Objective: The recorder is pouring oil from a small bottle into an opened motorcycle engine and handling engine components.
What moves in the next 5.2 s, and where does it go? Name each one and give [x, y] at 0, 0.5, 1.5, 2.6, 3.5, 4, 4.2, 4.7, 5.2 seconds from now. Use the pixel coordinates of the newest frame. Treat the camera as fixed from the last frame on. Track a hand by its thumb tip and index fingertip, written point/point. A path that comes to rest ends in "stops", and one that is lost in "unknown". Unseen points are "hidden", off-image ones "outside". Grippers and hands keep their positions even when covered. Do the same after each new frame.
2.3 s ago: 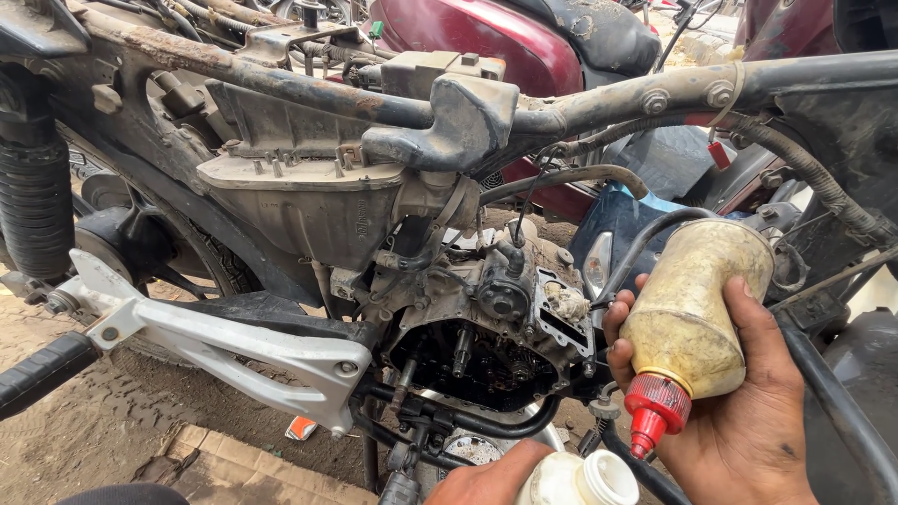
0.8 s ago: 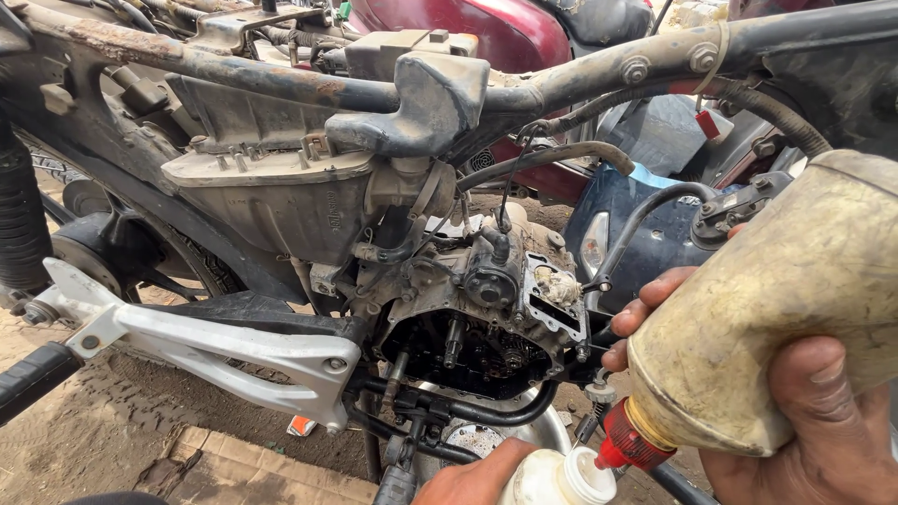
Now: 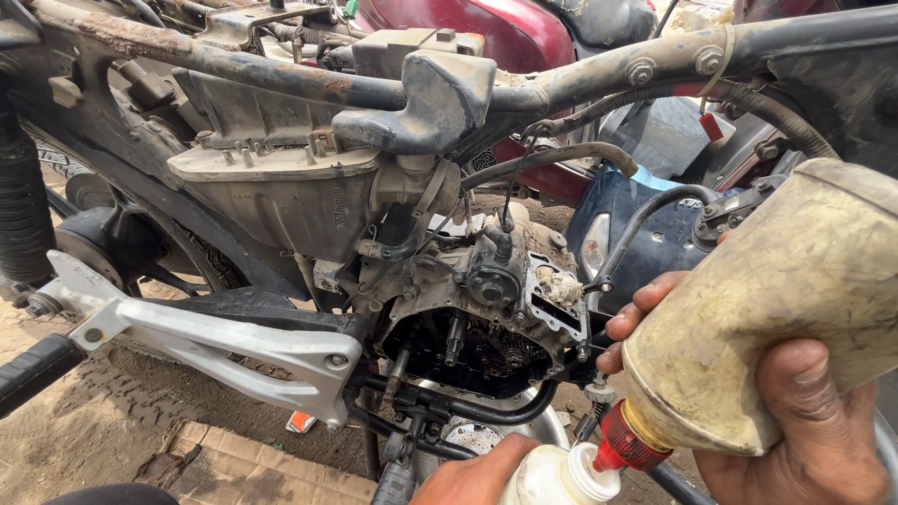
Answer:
large yellowed squeeze bottle with red nozzle: [758, 311] [752, 311] [744, 309] [751, 302] [754, 307] [757, 312] [761, 316] [779, 335] [792, 343]
right hand: [802, 345]/[707, 261] [793, 341]/[688, 282] [771, 348]/[705, 258] [793, 338]/[664, 291] [781, 349]/[733, 235] [778, 364]/[695, 266] [778, 363]/[692, 283] [757, 397]/[782, 238] [790, 397]/[818, 223]

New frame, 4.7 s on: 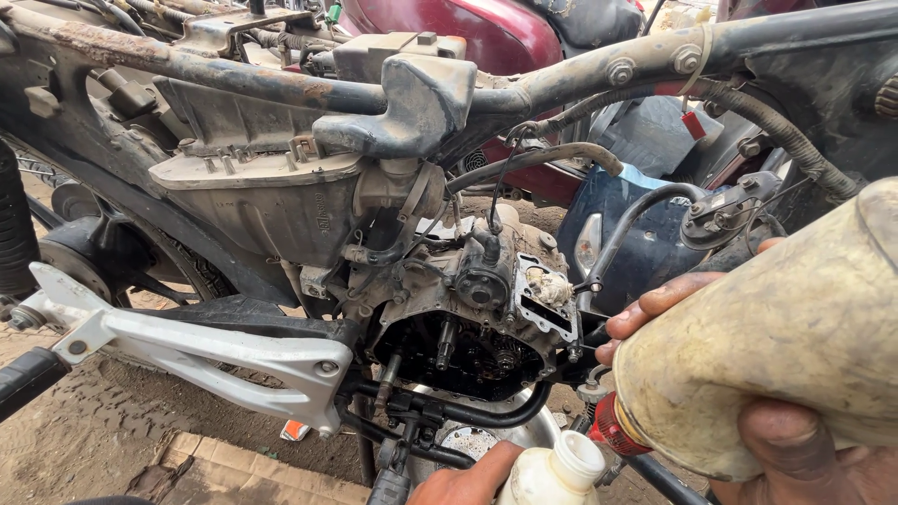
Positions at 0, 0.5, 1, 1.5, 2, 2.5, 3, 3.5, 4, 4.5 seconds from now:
large yellowed squeeze bottle with red nozzle: [765, 339] [777, 348] [779, 349] [730, 341] [682, 344] [671, 329] [663, 328] [659, 330] [664, 334] [675, 336]
small white plastic bottle: [546, 478] [543, 476] [543, 478] [534, 483] [528, 489] [539, 468] [545, 462] [539, 461] [537, 466] [540, 468]
left hand: [524, 492]/[523, 452] [525, 489]/[522, 449] [528, 492]/[526, 444] [528, 495]/[531, 431] outside/[525, 435] [513, 472]/[501, 428] [559, 497]/[527, 411] outside/[514, 425] outside/[511, 419] outside/[513, 415]
right hand: [742, 403]/[768, 242] [774, 403]/[803, 228] [784, 421]/[804, 226] [697, 392]/[658, 291] [650, 384]/[626, 289] [616, 343]/[761, 246] [602, 357]/[688, 253] [633, 361]/[680, 267] [637, 362]/[677, 278] [645, 367]/[671, 286]

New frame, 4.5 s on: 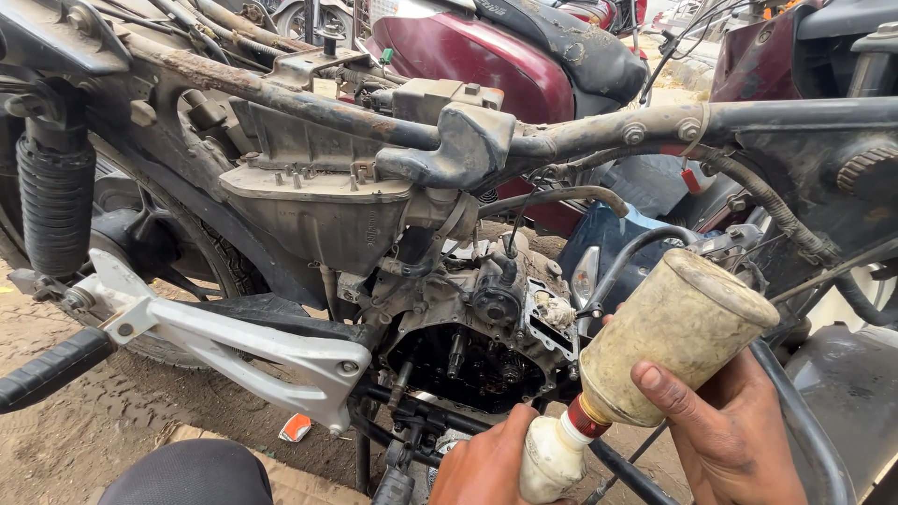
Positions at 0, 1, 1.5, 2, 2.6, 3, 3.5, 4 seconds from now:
large yellowed squeeze bottle with red nozzle: [672, 341] [679, 350] [679, 353] [689, 351] [698, 353] [703, 351] [711, 346] [720, 343]
small white plastic bottle: [550, 457] [552, 465] [553, 468] [550, 467] [551, 470] [549, 474] [548, 475] [542, 478]
left hand: [566, 504]/[527, 412] outside/[534, 430] outside/[541, 430] outside/[548, 430] outside/[547, 434] outside/[549, 440] outside/[550, 442] outside/[545, 442]
right hand: [649, 362]/[669, 303] [654, 376]/[683, 307] [642, 376]/[658, 314] [648, 370]/[661, 312] [658, 372]/[671, 319] [662, 370]/[673, 319] [667, 369]/[681, 312] [677, 367]/[693, 312]

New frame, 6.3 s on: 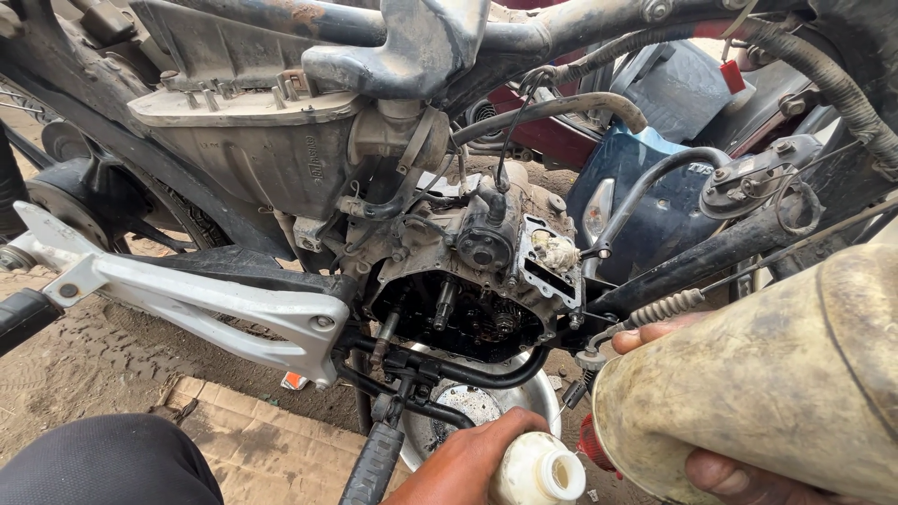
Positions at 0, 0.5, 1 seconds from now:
small white plastic bottle: [536, 473] [542, 474] [528, 502]
left hand: [544, 504]/[546, 426] outside/[550, 427] outside/[549, 447]

